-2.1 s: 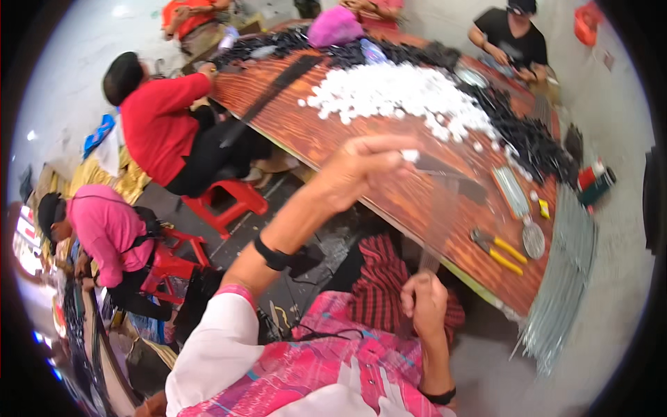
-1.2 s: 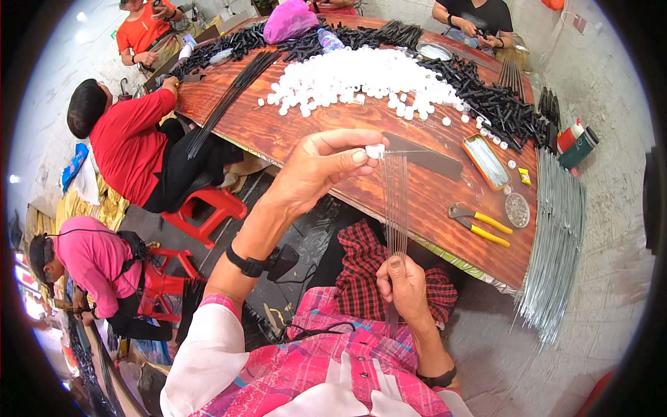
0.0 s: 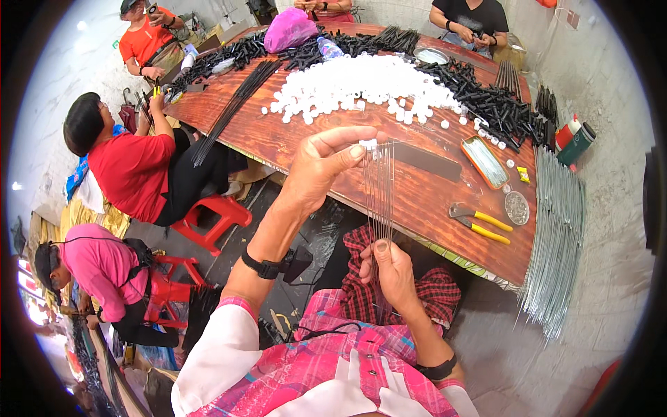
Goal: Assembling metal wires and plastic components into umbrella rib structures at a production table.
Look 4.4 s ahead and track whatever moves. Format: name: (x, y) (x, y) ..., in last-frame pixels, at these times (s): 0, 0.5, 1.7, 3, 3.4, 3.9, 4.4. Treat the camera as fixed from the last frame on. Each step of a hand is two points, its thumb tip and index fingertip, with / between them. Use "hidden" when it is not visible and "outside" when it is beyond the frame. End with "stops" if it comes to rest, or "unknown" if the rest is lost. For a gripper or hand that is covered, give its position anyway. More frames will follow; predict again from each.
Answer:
metal umbrella rib bundle with white plastic hub: (380, 195) (384, 196) (423, 328) (378, 179) (381, 172) (379, 177) (380, 180)
left hand: (366, 152)/(372, 131) (359, 156)/(370, 133) (435, 295)/(445, 286) (353, 145)/(347, 130) (353, 133)/(348, 121) (347, 139)/(347, 127) (349, 150)/(345, 138)
right hand: (382, 241)/(366, 257) (387, 243)/(370, 257) (415, 354)/(405, 352) (387, 216)/(367, 225) (384, 196)/(371, 186) (386, 171)/(380, 187) (381, 177)/(374, 195)

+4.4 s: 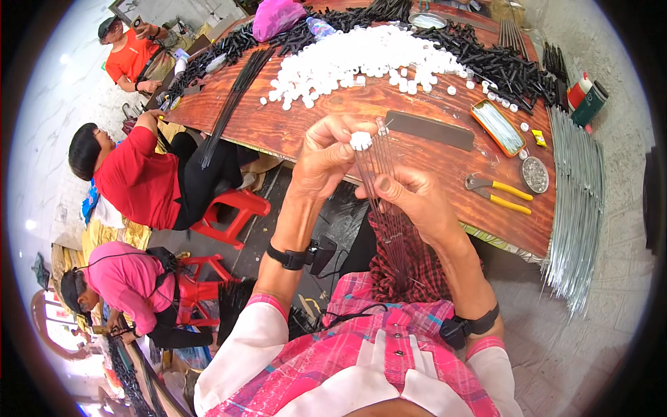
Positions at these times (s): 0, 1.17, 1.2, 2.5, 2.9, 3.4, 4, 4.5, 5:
left hand: (347, 149)/(342, 138) (367, 153)/(368, 129) (367, 154)/(368, 129) (369, 153)/(374, 129) (367, 151)/(370, 128) (362, 151)/(368, 128) (370, 161)/(370, 131) (373, 165)/(377, 126) (365, 158)/(366, 132)
right hand: (379, 177)/(373, 195) (385, 180)/(391, 188) (385, 180)/(390, 189) (382, 180)/(388, 189) (385, 185)/(388, 198) (385, 179)/(388, 199) (382, 185)/(385, 206) (380, 188)/(380, 209) (376, 192)/(387, 208)

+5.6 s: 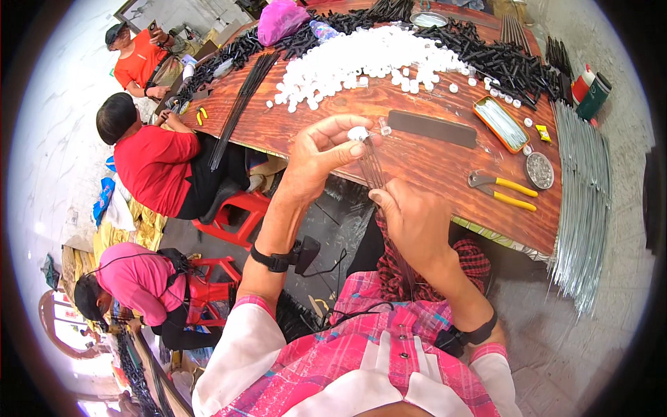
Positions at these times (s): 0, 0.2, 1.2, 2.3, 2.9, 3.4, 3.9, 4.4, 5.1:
right hand: (375, 193)/(395, 201) (378, 190)/(390, 204) (383, 218)/(391, 210) (383, 223)/(389, 216) (383, 221)/(387, 215) (382, 224)/(387, 219) (386, 228)/(395, 224) (392, 242)/(401, 233) (390, 239)/(398, 240)

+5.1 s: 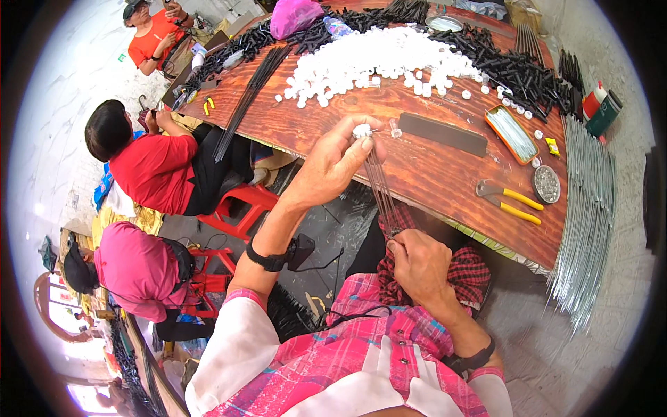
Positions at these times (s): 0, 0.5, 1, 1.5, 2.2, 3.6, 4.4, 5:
metal umbrella rib bundle with white plastic hub: (379, 186) (385, 185) (399, 185) (415, 189) (426, 191) (430, 222) (439, 200) (425, 211)
left hand: (371, 141)/(381, 129) (376, 141)/(387, 123) (397, 142)/(404, 143) (412, 144)/(415, 130) (424, 139)/(421, 140) (449, 147)/(439, 135) (451, 144)/(461, 135) (440, 147)/(454, 155)
right hand: (394, 243)/(402, 244) (407, 234)/(415, 233) (414, 240)/(425, 243) (419, 231)/(426, 232) (425, 237)/(430, 237) (466, 145)/(467, 145) (516, 216)/(525, 209) (510, 212)/(508, 215)

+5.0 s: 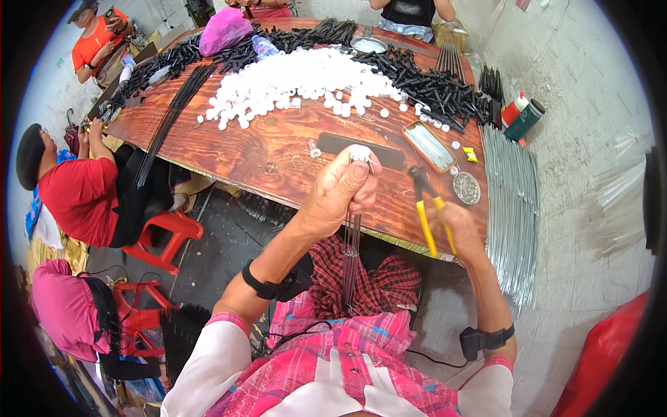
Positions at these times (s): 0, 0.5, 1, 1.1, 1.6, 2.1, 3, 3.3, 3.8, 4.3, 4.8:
metal umbrella rib bundle with white plastic hub: (353, 224) (357, 223) (360, 231) (361, 230) (359, 232) (361, 229) (361, 229) (360, 238) (364, 227) (372, 230) (375, 231)
yellow-handled pliers: (429, 206) (440, 180) (428, 168) (429, 168) (435, 206) (436, 198) (431, 199) (420, 231) (408, 222) (445, 198) (448, 205)
left hand: (365, 163)/(377, 170) (378, 160)/(383, 138) (385, 167)/(393, 148) (385, 167)/(396, 152) (387, 174)/(399, 157) (382, 173)/(396, 156) (383, 173)/(399, 158) (376, 183)/(398, 167) (361, 157)/(399, 157) (384, 166)/(405, 166) (387, 168)/(411, 170)
right hand: (434, 217)/(431, 219) (438, 199)/(434, 183) (452, 181)/(446, 162) (452, 182)/(447, 162) (433, 215)/(452, 229) (440, 225)/(464, 193) (437, 238)/(459, 203) (449, 233)/(420, 286) (421, 235)/(404, 274) (455, 221)/(458, 232) (462, 229)/(458, 240)

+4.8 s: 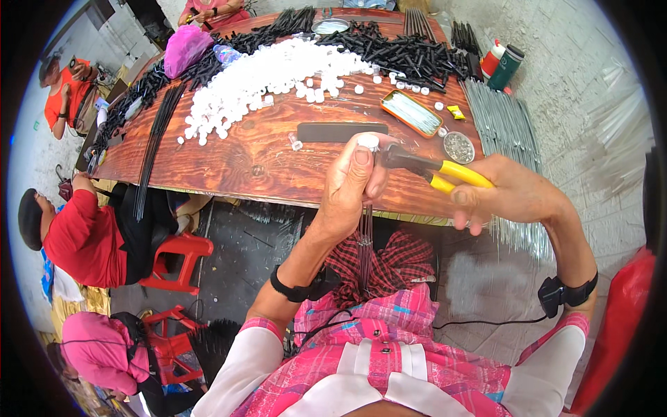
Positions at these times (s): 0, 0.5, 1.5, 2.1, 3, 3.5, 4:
metal umbrella rib bundle with white plastic hub: (366, 215) (367, 216) (368, 222) (362, 230) (366, 223) (373, 223) (330, 226)
yellow-handled pliers: (436, 173) (436, 174) (435, 179) (411, 189) (437, 167) (430, 170) (419, 178)
left hand: (362, 147)/(391, 143) (364, 148)/(389, 142) (372, 153)/(387, 142) (341, 155)/(364, 151) (360, 151)/(384, 146) (363, 142)/(377, 131) (311, 137)/(329, 132)
right hand: (456, 196)/(456, 206) (455, 199)/(436, 187) (453, 200)/(432, 191) (406, 209)/(395, 207) (450, 189)/(444, 186) (427, 193)/(424, 179) (409, 195)/(421, 176)

